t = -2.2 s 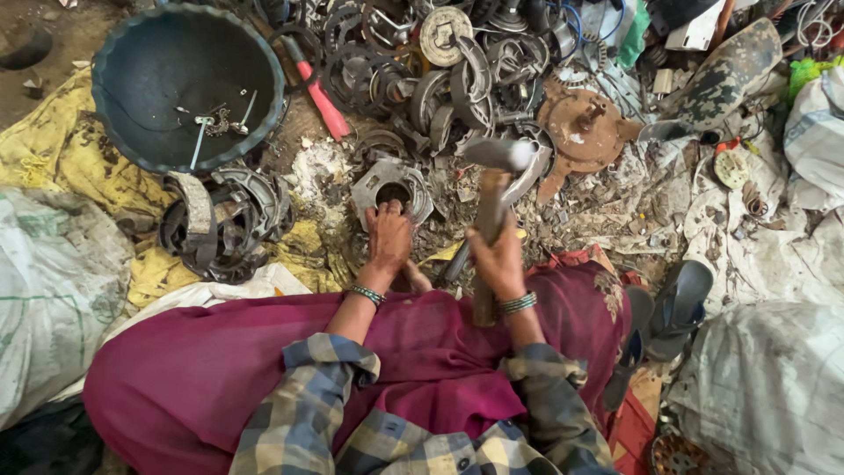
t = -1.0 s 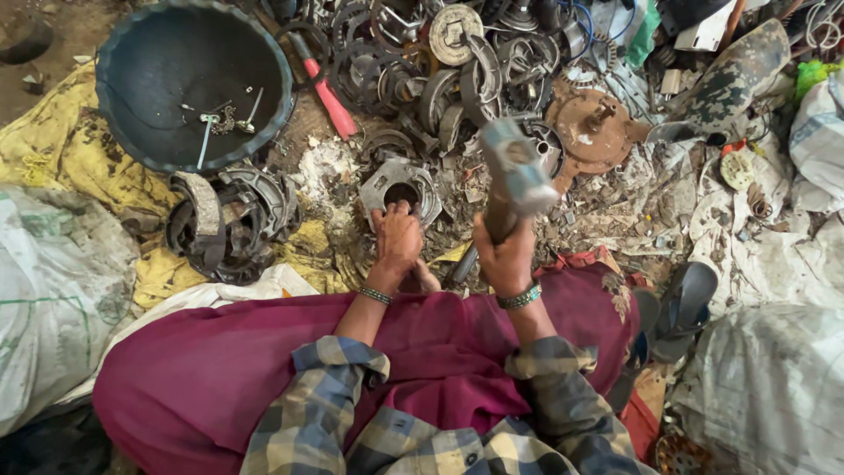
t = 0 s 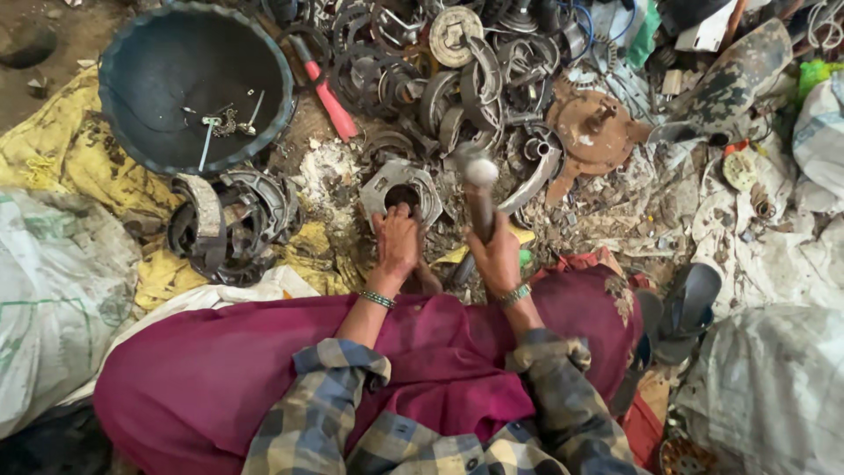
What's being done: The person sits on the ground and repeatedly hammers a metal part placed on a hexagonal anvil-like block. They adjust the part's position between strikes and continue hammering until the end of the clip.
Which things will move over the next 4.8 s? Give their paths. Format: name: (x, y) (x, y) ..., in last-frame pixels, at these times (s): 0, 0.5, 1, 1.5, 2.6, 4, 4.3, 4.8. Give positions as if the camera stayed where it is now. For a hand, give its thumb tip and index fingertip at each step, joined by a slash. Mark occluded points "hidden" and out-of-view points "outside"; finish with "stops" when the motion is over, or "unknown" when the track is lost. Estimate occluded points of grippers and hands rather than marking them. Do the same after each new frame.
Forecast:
wooden-handled hammer: (480, 198) (468, 204) (455, 210) (487, 209) (542, 209) (477, 211) stops
long curved machete blade: (516, 199) (516, 199) (516, 199) (516, 199) (516, 199) (521, 202) (543, 204) (579, 177)
left hand: (424, 231)/(418, 228) (416, 233)/(416, 231) (415, 230)/(414, 229) (427, 228)/(415, 226) (430, 230)/(417, 229) (434, 241)/(425, 213) (432, 246)/(422, 220) (429, 252)/(416, 226)
right hand: (469, 230)/(489, 215) (460, 237)/(478, 226) (455, 246)/(472, 232) (469, 236)/(484, 227) (507, 237)/(517, 231) (485, 230)/(498, 224) (516, 235)/(533, 232) (556, 227)/(584, 215)

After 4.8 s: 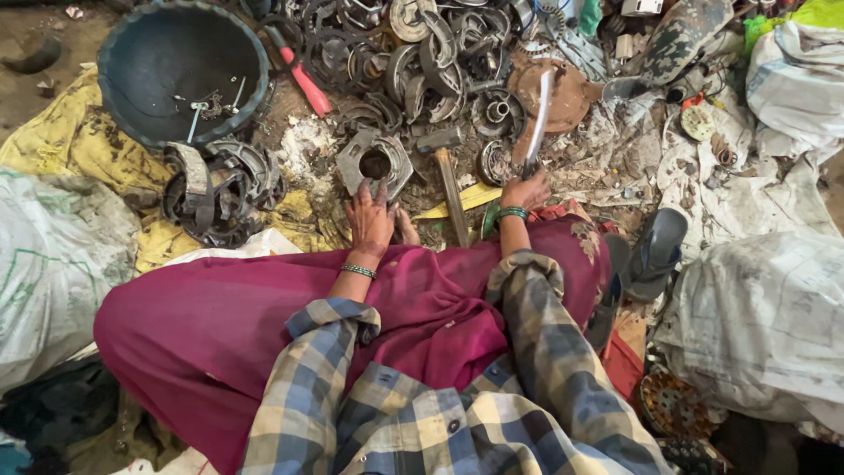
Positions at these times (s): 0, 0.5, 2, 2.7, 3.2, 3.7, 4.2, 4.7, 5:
wooden-handled hammer: (447, 174) (447, 174) (447, 174) (447, 174) (447, 174) (447, 174) (447, 159) (442, 145) (422, 159)
long curved machete blade: (537, 132) (516, 153) stops
left hand: (397, 206)/(383, 181) (398, 207)/(381, 182) (452, 173)/(431, 115) (432, 233)/(418, 208) (430, 289)/(425, 286) (393, 202)/(389, 195) (392, 180)/(382, 164) (391, 181)/(383, 168) (387, 182)/(386, 173)
right hand: (517, 178)/(543, 164) (462, 198)/(466, 193) (457, 209)/(470, 199) (467, 190)/(473, 184) (483, 188)/(489, 182) (442, 201)/(461, 185) (449, 168)/(451, 186) (437, 174)/(443, 173) (427, 187)/(436, 184)

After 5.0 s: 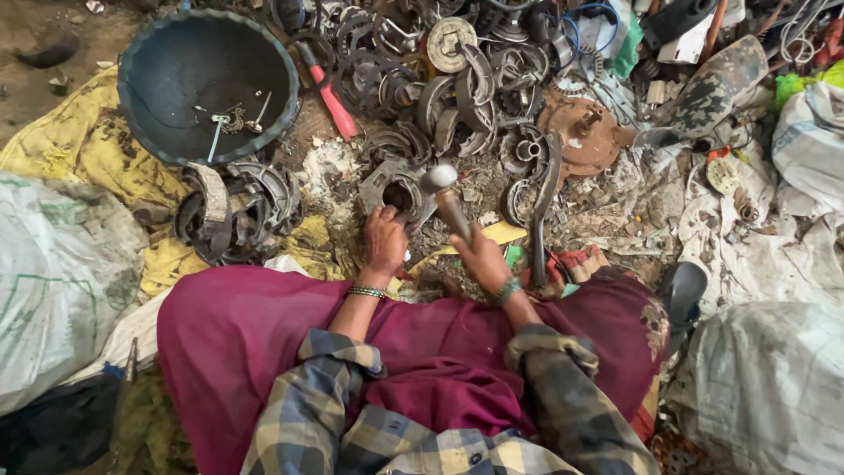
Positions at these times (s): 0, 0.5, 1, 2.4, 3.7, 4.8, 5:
wooden-handled hammer: (450, 207) (486, 199) (516, 187) (451, 209) (475, 208) (453, 211) (477, 205)
right hand: (454, 239)/(463, 234) (474, 233)/(480, 226) (498, 225)/(501, 211) (456, 236)/(469, 234) (477, 241)/(484, 243) (459, 242)/(471, 246) (479, 240)/(482, 243)

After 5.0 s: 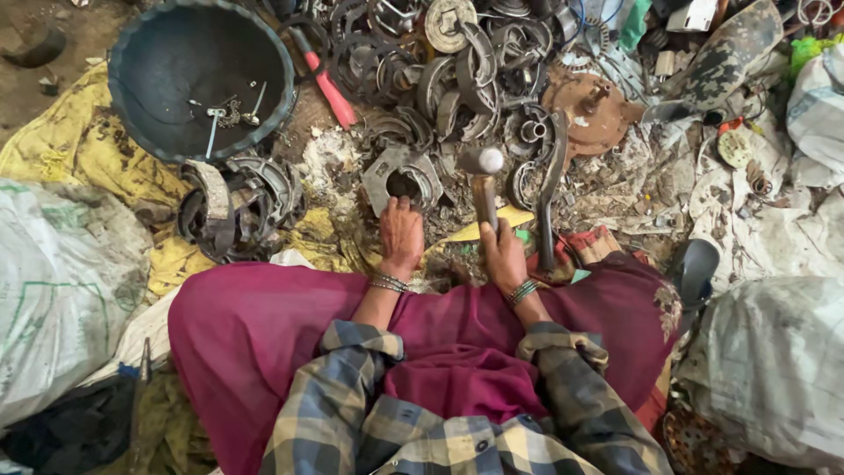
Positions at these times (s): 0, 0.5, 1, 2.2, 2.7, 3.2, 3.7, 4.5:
wooden-handled hammer: (484, 193) (474, 196) (491, 206) (457, 193) (528, 195) (518, 184) (495, 187) (565, 200)
left hand: (417, 219)/(416, 219) (410, 215)/(407, 210) (416, 164)/(403, 165) (411, 219)/(415, 202) (418, 223)/(419, 205) (420, 217)/(419, 197) stops
right hand: (488, 229)/(491, 232) (479, 228)/(487, 234) (497, 221)/(484, 239) (459, 227)/(478, 215) (497, 223)/(496, 226) (505, 221)/(513, 205) (494, 222)/(501, 214) (528, 226)/(514, 220)

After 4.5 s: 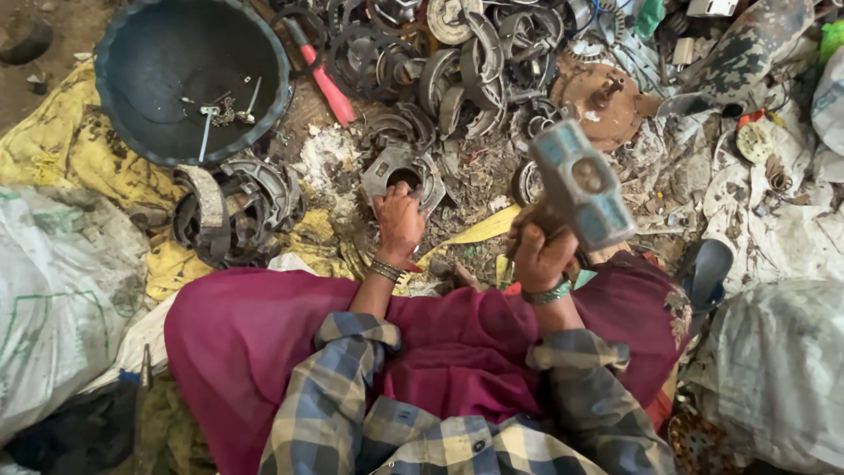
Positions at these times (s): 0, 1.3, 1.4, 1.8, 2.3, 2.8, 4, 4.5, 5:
wooden-handled hammer: (570, 202) (563, 190) (570, 204) (488, 192) (478, 205) (503, 201) (573, 202) (531, 181) (497, 193)
small curved metal brake shoe: (423, 179) (422, 179) (421, 178) (423, 174) (419, 175) (419, 171) stops
right hand: (532, 229)/(518, 222) (534, 227)/(536, 214) (524, 226)/(513, 228) (489, 224)/(496, 225) (479, 229)/(491, 229) (494, 230)/(506, 212) (533, 230)/(523, 227) (523, 214)/(520, 215) (493, 223)/(508, 227)

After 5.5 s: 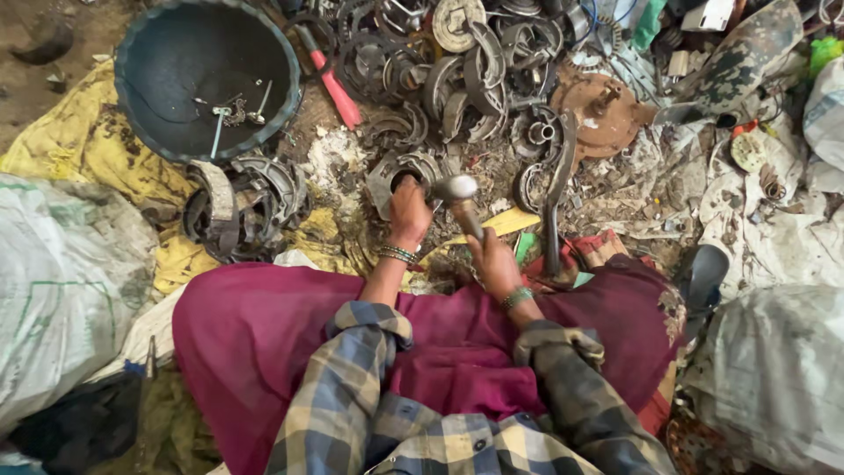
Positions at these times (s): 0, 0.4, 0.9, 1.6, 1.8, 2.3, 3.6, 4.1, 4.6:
wooden-handled hammer: (463, 211) (570, 200) (494, 202) (511, 212) stops
small curved metal brake shoe: (419, 169) (420, 169) (411, 173) (412, 195) (407, 194) (419, 197) stops
long curved machete blade: (561, 175) (561, 175) (561, 175) (583, 195) (578, 194) (578, 190) (615, 162) (460, 184) (458, 199)
left hand: (431, 202)/(423, 194) (433, 204)/(427, 195) (422, 203)/(423, 187) (409, 210)/(407, 193) (396, 206)/(394, 186) (407, 213)/(402, 185) (402, 213)/(399, 189) (406, 214)/(399, 189) (410, 217)/(407, 196)
right hand: (473, 234)/(483, 234) (534, 228)/(525, 223) (498, 223)/(501, 233) (544, 208)/(568, 206) (544, 216)/(578, 213) (545, 224)/(572, 225) (533, 211)/(552, 195) (463, 248)/(474, 231) (471, 250)/(480, 226)

